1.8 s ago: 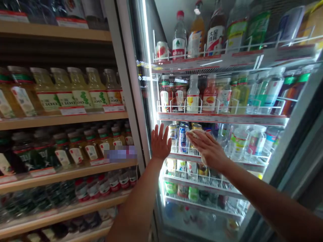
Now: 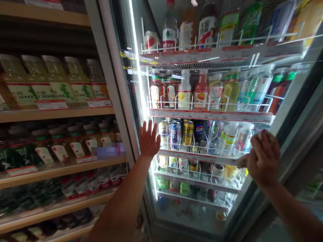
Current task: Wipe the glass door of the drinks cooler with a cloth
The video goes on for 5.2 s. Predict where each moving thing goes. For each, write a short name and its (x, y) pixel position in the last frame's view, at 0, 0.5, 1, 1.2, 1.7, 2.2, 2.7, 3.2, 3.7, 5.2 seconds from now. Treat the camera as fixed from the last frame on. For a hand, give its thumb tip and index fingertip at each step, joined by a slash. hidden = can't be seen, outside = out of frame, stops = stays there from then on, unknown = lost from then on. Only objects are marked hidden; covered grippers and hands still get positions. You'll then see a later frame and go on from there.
small beige cloth: (250, 153) (211, 154) (180, 136) (175, 130) (181, 158) (218, 168) (248, 168) (207, 166) (169, 150) (189, 150)
left hand: (160, 136)/(156, 124) (158, 149)/(156, 139) (159, 152)/(155, 142) (158, 152)/(155, 143) (158, 152)/(155, 142) (160, 151)/(156, 141) (169, 156)/(165, 145) (213, 186)/(209, 167) (176, 160)/(178, 151) (190, 159)/(198, 150)
right hand: (247, 154)/(252, 142) (217, 158)/(209, 149) (182, 143)/(171, 133) (175, 139)/(165, 127) (188, 162)/(174, 155) (222, 171)/(213, 161) (245, 170)/(242, 158) (212, 178)/(214, 164) (221, 162)/(224, 152) unknown

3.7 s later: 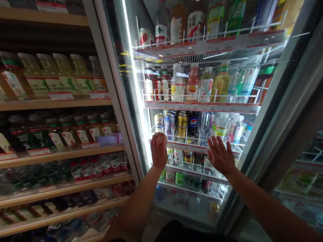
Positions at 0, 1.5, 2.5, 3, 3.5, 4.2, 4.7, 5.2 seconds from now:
small beige cloth: (159, 138) (177, 139) (143, 136) (164, 140) (178, 147) (193, 146) (177, 150) (175, 138)
left hand: (166, 147)/(166, 139) (178, 147)/(185, 138) (152, 144)/(147, 134) (171, 144)/(172, 134) (183, 150)/(190, 142) (164, 145)/(163, 134) (161, 143)/(160, 134) (161, 144)/(159, 134)

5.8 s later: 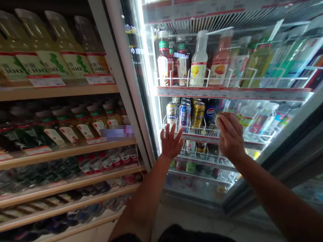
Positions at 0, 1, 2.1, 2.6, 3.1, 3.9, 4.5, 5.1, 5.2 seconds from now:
small beige cloth: (222, 126) (215, 135) (215, 122) (201, 135) (191, 149) outside (278, 45) (302, 73) (288, 80)
left hand: (182, 138)/(183, 129) (183, 136)/(184, 126) (183, 137)/(184, 127) (174, 135)/(176, 125) (175, 135)/(176, 125) (178, 69)/(184, 40) (191, 89)/(195, 67) (229, 91)/(254, 52) (231, 96)/(264, 56)
right hand: (220, 135)/(219, 125) (216, 143)/(212, 135) (212, 136)/(210, 125) (202, 145)/(195, 137) (195, 153)/(185, 147) outside (273, 58)/(260, 40) (291, 90)/(291, 72) (280, 99)/(280, 82)

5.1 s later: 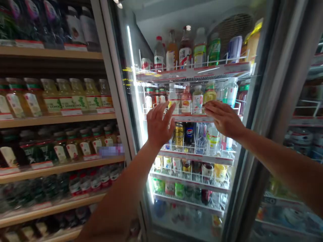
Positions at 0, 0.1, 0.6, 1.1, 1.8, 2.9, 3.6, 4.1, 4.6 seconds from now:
small beige cloth: (211, 110) (207, 113) (199, 98) (191, 106) (184, 168) (197, 132) (176, 132) (169, 141) (201, 130)
left hand: (172, 120)/(174, 103) (172, 122)/(177, 105) (160, 119)/(160, 107) (159, 139)/(161, 129) (168, 168)/(167, 158) (167, 149)/(168, 139) (158, 149)/(159, 140) (157, 152)/(158, 142) (167, 149)/(166, 138)
right hand: (213, 118)/(202, 110) (211, 123)/(200, 115) (200, 109)/(191, 97) (194, 118)/(185, 108) (187, 176)/(178, 169) (198, 142)/(192, 133) (179, 138)/(169, 130) (173, 149)/(163, 143) (201, 138)/(194, 129)

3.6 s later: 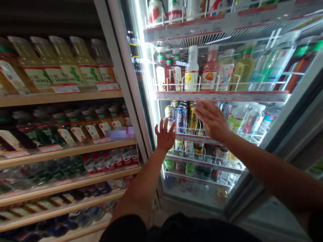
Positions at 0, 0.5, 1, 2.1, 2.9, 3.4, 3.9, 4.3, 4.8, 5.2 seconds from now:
small beige cloth: (202, 112) (191, 123) (237, 109) (257, 108) (191, 131) (183, 117) (188, 113) (205, 129) (263, 129) (284, 129)
left hand: (174, 132)/(175, 122) (173, 134)/(174, 124) (185, 132)/(184, 119) (184, 145)/(182, 131) (168, 131)/(166, 120) (160, 136)/(158, 126) (161, 135)/(159, 126) (162, 135)/(160, 126) (185, 140)/(187, 132) (188, 140)/(189, 131)
right hand: (203, 120)/(195, 109) (194, 132)/(185, 125) (233, 119)/(229, 108) (249, 120)/(251, 104) (194, 136)/(182, 130) (185, 126)/(175, 116) (187, 126)/(179, 115) (204, 139)/(197, 130) (249, 140)/(263, 130) (263, 140)/(280, 128)

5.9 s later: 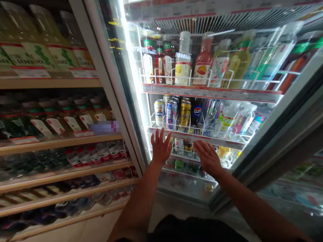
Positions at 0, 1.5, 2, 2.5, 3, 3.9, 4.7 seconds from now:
small beige cloth: (200, 147) (178, 122) (208, 140) (205, 148) (212, 141) (164, 118) (153, 121)
left hand: (171, 141)/(172, 132) (149, 144)/(145, 134) (167, 145)/(168, 137) (192, 157)/(195, 148) (204, 139)/(211, 129) (168, 124)/(170, 111) (158, 127)/(160, 115)
right hand: (202, 154)/(193, 146) (176, 135)/(167, 124) (206, 147)/(201, 138) (205, 154)/(203, 144) (232, 154)/(236, 142) (223, 139)/(238, 127) (222, 139)/(236, 127)

